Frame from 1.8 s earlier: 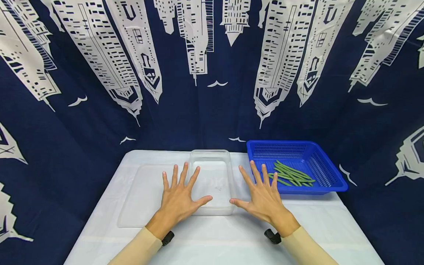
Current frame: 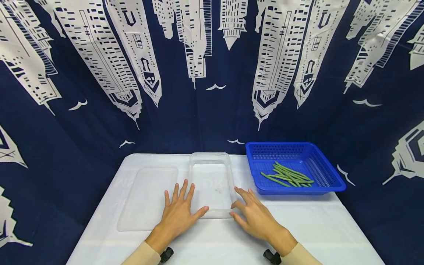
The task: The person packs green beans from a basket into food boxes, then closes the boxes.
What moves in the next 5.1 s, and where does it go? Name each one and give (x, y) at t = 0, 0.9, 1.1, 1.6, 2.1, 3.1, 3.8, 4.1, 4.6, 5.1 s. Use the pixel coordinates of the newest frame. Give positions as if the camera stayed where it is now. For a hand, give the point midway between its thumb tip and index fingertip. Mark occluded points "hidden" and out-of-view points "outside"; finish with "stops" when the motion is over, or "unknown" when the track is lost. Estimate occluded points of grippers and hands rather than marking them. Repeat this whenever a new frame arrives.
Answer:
green bean: (293, 172) (293, 172) hidden hidden hidden (286, 171) (278, 163) (273, 162) (259, 160) (238, 163)
right hand: (236, 212) (253, 183) (263, 170) (280, 164) (282, 170) (287, 170) (279, 160) (272, 157) (258, 156) (238, 159)

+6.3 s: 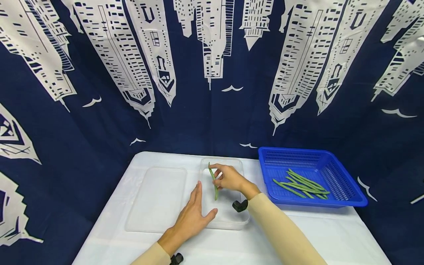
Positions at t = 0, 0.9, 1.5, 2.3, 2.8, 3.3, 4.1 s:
green bean: (215, 182) (207, 189) stops
right hand: (216, 175) (213, 178) (221, 172) (259, 163) (283, 166) (298, 172) (302, 180)

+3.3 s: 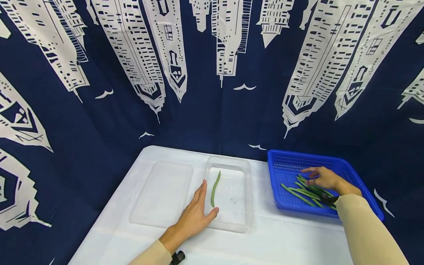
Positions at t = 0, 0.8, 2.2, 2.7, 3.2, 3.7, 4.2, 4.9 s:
green bean: hidden (313, 187) (311, 185) (305, 177) (289, 174) (264, 180) (242, 182) (223, 184)
right hand: (309, 178) (313, 186) (310, 183) (302, 173) (285, 167) (262, 173) (241, 175) (224, 177)

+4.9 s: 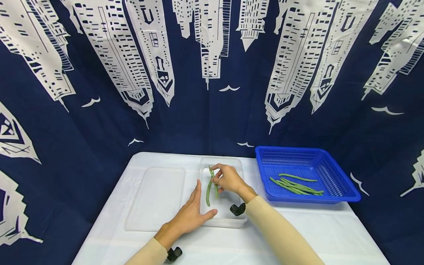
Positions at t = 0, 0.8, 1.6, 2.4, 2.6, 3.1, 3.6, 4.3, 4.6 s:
green bean: (215, 182) (203, 187) stops
green bean: (298, 177) (298, 177) (298, 177) (298, 177) (298, 177) (298, 177) (298, 177) (298, 177) (298, 167)
right hand: (215, 175) (210, 175) (220, 170) (244, 161) (253, 159) (275, 161) (288, 167) (292, 175) (292, 176)

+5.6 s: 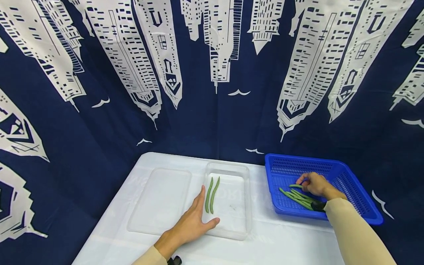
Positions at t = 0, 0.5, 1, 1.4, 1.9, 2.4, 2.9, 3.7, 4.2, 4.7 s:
green bean: (305, 187) (301, 179) (293, 176) (281, 178) (254, 179) (234, 187) (224, 191) (219, 200) stops
right hand: (306, 187) (302, 179) (293, 175) (280, 177) (255, 182) (238, 190) (228, 195) (226, 198) (232, 193) (248, 185)

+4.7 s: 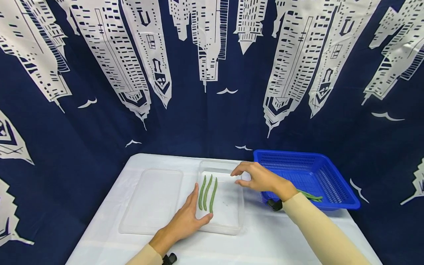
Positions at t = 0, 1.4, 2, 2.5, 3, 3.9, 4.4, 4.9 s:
green bean: (295, 189) (295, 189) (295, 189) (292, 185) (291, 182) (287, 176) stops
right hand: (238, 180) (286, 184) (291, 190) (291, 188) (288, 181) (283, 179) (288, 178) (287, 177)

